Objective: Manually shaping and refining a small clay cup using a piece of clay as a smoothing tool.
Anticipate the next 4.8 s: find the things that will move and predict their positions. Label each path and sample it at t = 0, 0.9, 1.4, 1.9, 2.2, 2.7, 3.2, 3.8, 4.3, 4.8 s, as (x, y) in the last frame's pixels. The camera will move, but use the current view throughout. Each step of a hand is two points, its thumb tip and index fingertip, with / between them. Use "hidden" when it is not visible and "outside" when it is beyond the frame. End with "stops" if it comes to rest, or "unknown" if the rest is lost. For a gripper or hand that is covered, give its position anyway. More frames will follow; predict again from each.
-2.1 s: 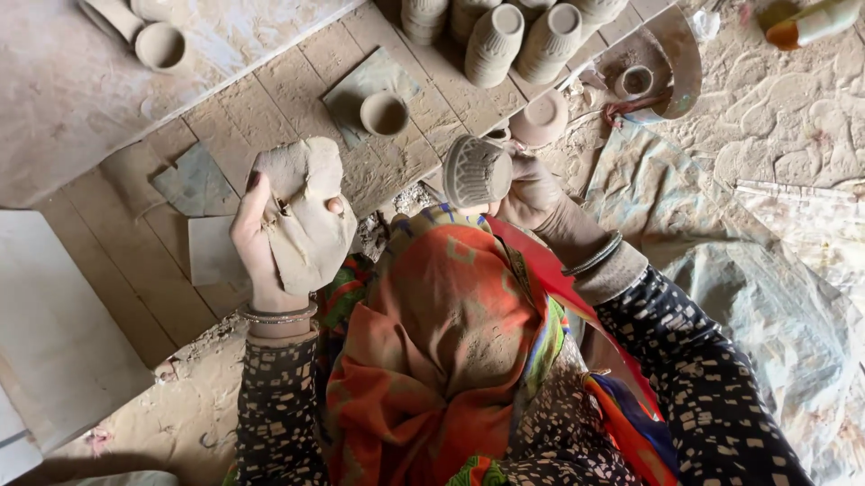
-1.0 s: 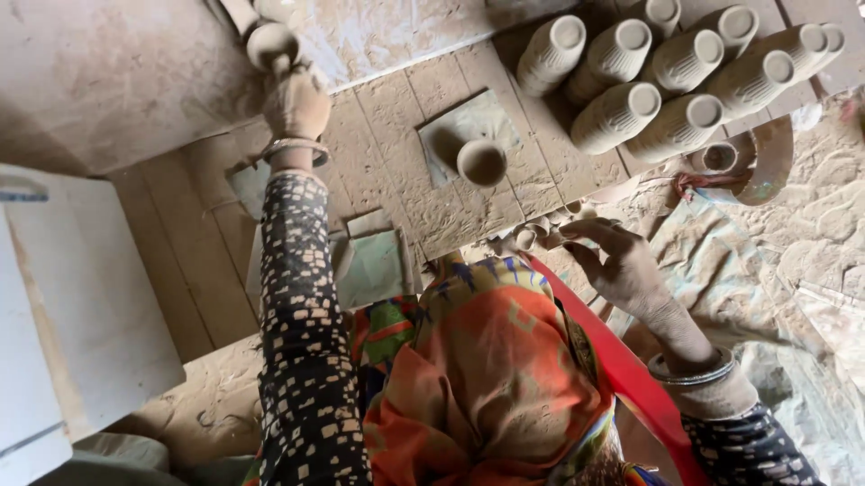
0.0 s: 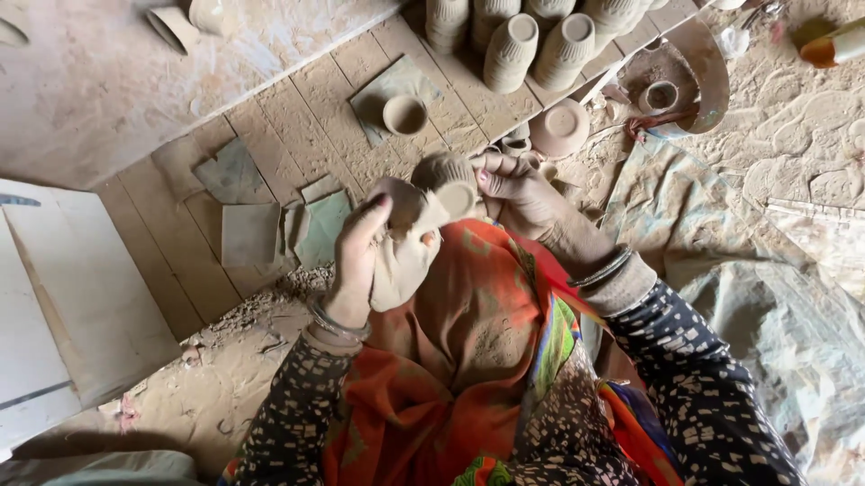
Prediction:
small patterned clay cup: (446, 184) (430, 169) (435, 174) (502, 195) (485, 196) hidden hidden hidden hidden (468, 243)
flat clay-colored smoothing piece: (404, 246) (381, 209) (394, 215) (369, 203) (389, 198) hidden hidden (438, 312) (454, 318) (382, 263)
left hand: (383, 196)/(409, 194) (339, 178)/(379, 165) (362, 198)/(390, 174) (345, 212)/(370, 176) (375, 227)/(385, 170) (482, 276)/(498, 270) (426, 250)/(411, 203) (415, 248)/(429, 219) (447, 266)/(458, 235) (381, 227)/(379, 193)
right hand: (482, 172)/(462, 160) (470, 186)/(459, 174) (474, 171)/(460, 155) (517, 136)/(469, 182) (510, 150)/(478, 165) (461, 280)/(460, 268) (453, 274)/(458, 261) (441, 271)/(437, 253) (445, 274)/(454, 272) (472, 257)/(466, 224)

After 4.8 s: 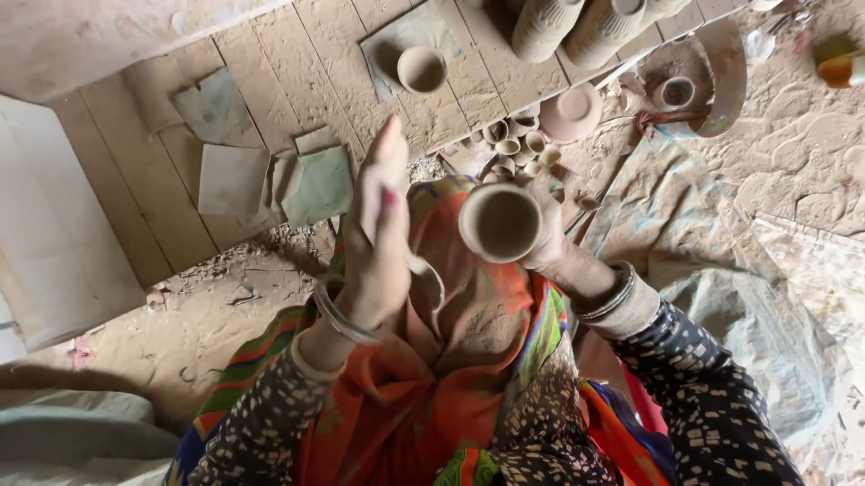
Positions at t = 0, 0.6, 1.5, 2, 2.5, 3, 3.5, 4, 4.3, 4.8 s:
small patterned clay cup: (500, 223) (474, 249) (467, 233) (473, 186) (490, 189) (488, 187) (450, 243) (453, 237) (477, 217) (476, 202)
flat clay-colored smoothing piece: (403, 229) (462, 272) (449, 202) (420, 197) (453, 215) (447, 219) (417, 184) (370, 154) (365, 152) (432, 183)
left hand: (415, 191)/(416, 152) (455, 215)/(462, 191) (437, 179)/(474, 181) (413, 175)/(423, 152) (435, 191)/(456, 156) (441, 199)/(446, 162) (393, 155)/(412, 124) (325, 134)/(335, 110) (307, 125)/(330, 91) (406, 162)/(445, 137)
right hand: (488, 235)/(487, 200) (475, 231)/(479, 229) (478, 217)/(458, 206) (504, 166)/(469, 179) (466, 229)/(495, 152) (466, 224)/(493, 158) (446, 275)/(454, 200) (456, 294)/(444, 204) (483, 260)/(466, 178) (465, 244)/(477, 164)

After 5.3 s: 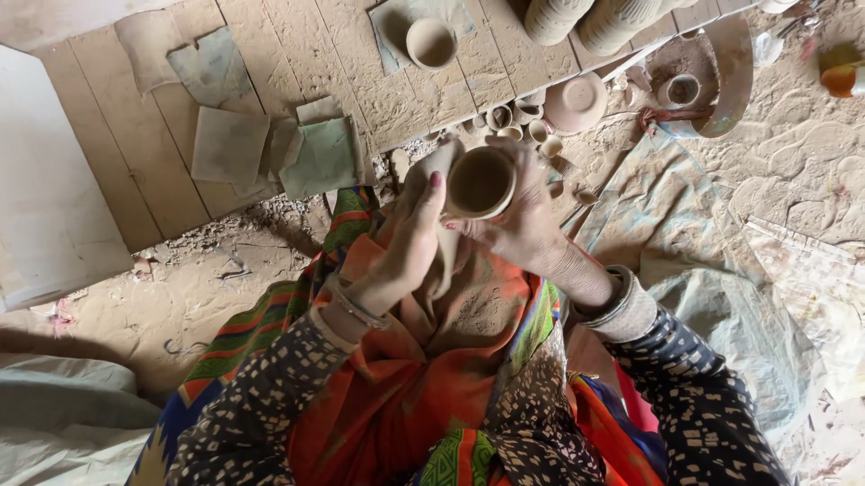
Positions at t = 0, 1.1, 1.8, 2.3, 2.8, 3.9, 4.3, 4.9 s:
small patterned clay cup: (481, 184) (487, 210) (527, 167) (510, 180) (515, 183) (523, 178) (468, 230) (481, 219)
flat clay-colored smoothing piece: (437, 203) (457, 167) (431, 173) (423, 170) (416, 167) (419, 162) (435, 183) (451, 178)
left hand: (438, 180)/(444, 158) (473, 187)/(478, 141) (438, 175)/(450, 118) (489, 211)/(501, 164) (433, 174)/(443, 130) (436, 175)/(445, 141) (434, 167)/(448, 133) (465, 181)/(457, 112)
right hand: (451, 227)/(494, 138) (463, 234)/(496, 166) (492, 212)/(525, 135) (495, 226)/(498, 162) (503, 234)/(499, 161) (494, 215)/(530, 142) (452, 249)/(471, 193) (450, 249)/(465, 191)

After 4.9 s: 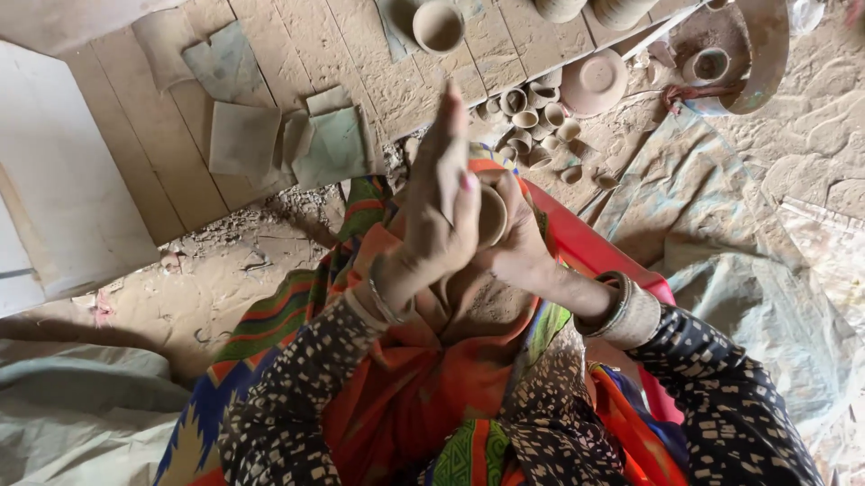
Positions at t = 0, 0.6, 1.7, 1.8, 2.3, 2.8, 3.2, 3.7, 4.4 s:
small patterned clay cup: (487, 215) (492, 208) (496, 189) (522, 215) (486, 220) (482, 220) (479, 221) hidden hidden
flat clay-colored smoothing piece: (451, 173) (444, 158) (415, 156) (428, 175) (487, 259) (470, 245) (453, 231) hidden hidden
left hand: (466, 176)/(455, 106) (466, 161)/(462, 103) (414, 138)/(429, 83) (506, 157)/(516, 95) (475, 203)/(467, 149) (500, 295)/(522, 267) (472, 245)/(467, 180) (447, 243)/(455, 196) (514, 328)/(506, 278)
right hand: (456, 245)/(470, 186) (478, 253)/(480, 182) (538, 204)/(491, 160) (541, 225)/(504, 183) (492, 210)/(486, 197) (477, 239)/(474, 226) (482, 237)/(460, 205) (464, 230)/(460, 212) (517, 284)/(467, 298)

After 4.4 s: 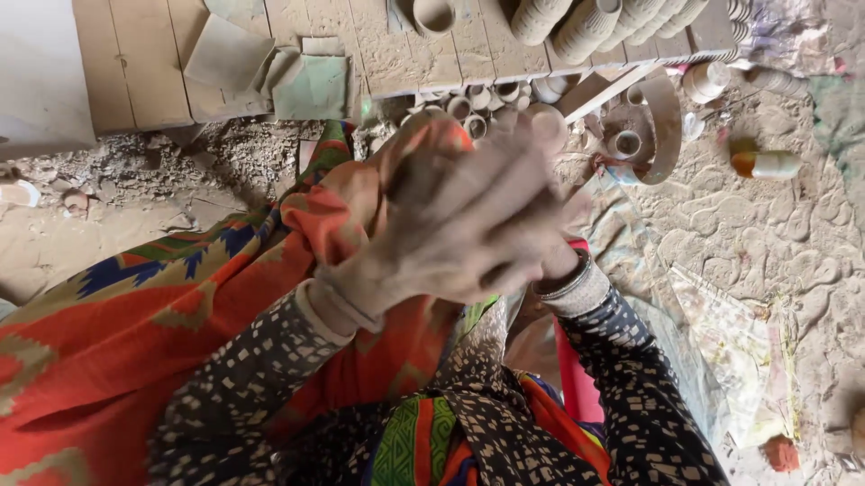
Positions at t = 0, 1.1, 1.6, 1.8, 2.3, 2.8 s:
flat clay-colored smoothing piece: hidden hidden hidden hidden (455, 274) (418, 241)
left hand: (530, 246)/(552, 177) (473, 282)/(490, 247) (434, 195)/(439, 173) (474, 243)/(473, 227) (447, 194)/(452, 158) (426, 164)/(446, 151)
right hand: (526, 221)/(482, 220) (460, 189)/(471, 190) (444, 228)/(431, 211) (444, 239)/(427, 242) (462, 212)/(451, 181) (452, 208)/(447, 190)

